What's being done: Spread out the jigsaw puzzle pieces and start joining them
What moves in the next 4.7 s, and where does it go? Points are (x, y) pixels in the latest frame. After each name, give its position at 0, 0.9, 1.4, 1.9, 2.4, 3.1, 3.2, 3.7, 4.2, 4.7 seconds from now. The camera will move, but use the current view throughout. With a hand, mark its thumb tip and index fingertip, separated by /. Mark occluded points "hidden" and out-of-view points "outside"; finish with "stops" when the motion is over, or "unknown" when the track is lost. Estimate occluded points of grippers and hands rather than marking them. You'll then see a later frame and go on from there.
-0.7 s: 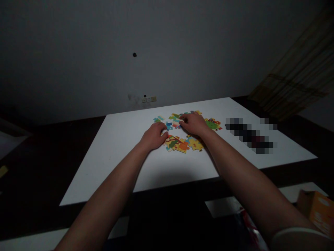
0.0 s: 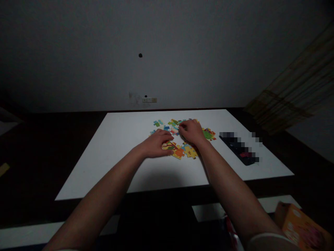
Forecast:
green and brown patterned puzzle piece: (170, 147) (167, 147) (168, 159) (164, 165) stops
orange and yellow edge puzzle piece: (178, 153) (180, 147) (193, 178) (204, 187) stops
pale yellow puzzle piece: (190, 152) (190, 152) (190, 152) (190, 152) (190, 152) (208, 164) (206, 164) (208, 165) stops
left hand: (173, 153)/(176, 142) (171, 141)/(172, 135) (175, 163)/(176, 160) (168, 152)/(171, 143) (157, 156)/(157, 143) (159, 155)/(159, 149) (160, 155)/(160, 149) (167, 162)/(166, 151) stops
right hand: (181, 127)/(179, 126) (185, 143)/(178, 137) (191, 165)/(184, 160) (205, 159)/(199, 150) (198, 159)/(190, 146) (214, 162)/(208, 155) (209, 159)/(204, 154) (194, 155)/(189, 148) (201, 143)/(202, 136) (206, 146)/(204, 144)

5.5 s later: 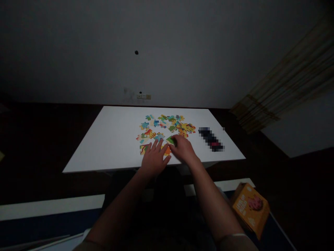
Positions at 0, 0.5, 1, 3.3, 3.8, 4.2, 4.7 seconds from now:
yellow puzzle piece with red markings: hidden (183, 131) (196, 144) (184, 144) stops
bright yellow puzzle piece: hidden hidden hidden (185, 125) (192, 115) (189, 116) (190, 118)
right hand: (171, 145)/(171, 139) (180, 134)/(185, 131) (197, 147)/(199, 142) (189, 129)/(184, 123) (193, 113)/(193, 111) (189, 114)/(189, 114) (185, 126)/(187, 126)

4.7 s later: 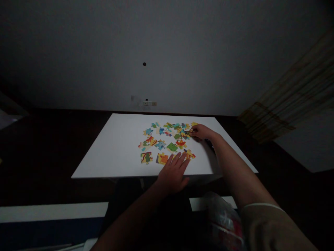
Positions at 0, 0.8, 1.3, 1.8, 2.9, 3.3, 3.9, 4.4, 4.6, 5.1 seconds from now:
yellow, orange and grey puzzle piece: (190, 133) (172, 152) (166, 152) (153, 153) (136, 152) stops
left hand: (190, 179)/(190, 160) (165, 158)/(159, 145) (159, 154)/(158, 143) (147, 155)/(146, 150) (131, 152)/(131, 149) (131, 152)/(132, 148) (133, 151)/(133, 148) stops
right hand: (191, 134)/(193, 135) (170, 157)/(170, 155) (166, 157)/(169, 144) (148, 164)/(150, 150) (203, 142)/(202, 138) (198, 140)/(200, 134) (200, 137)/(199, 130) (197, 137)/(193, 133) (192, 135)/(189, 131) (190, 133)/(189, 129)

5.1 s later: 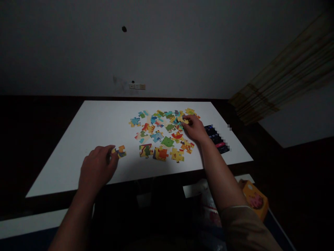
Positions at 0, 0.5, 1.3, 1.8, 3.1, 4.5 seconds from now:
yellow puzzle piece with red markings: (187, 146) (187, 146) (186, 146) (121, 157) (110, 152) (113, 153)
left hand: (116, 153)/(116, 148) (115, 154)/(115, 148) (109, 172)/(115, 163) (95, 182)/(102, 170) (94, 182)/(102, 169) (100, 168)/(103, 163)
right hand: (184, 123)/(184, 118) (194, 124)/(192, 121) (188, 150)/(186, 140) (126, 153)/(122, 148) (114, 148)/(110, 146) (117, 155)/(108, 149)

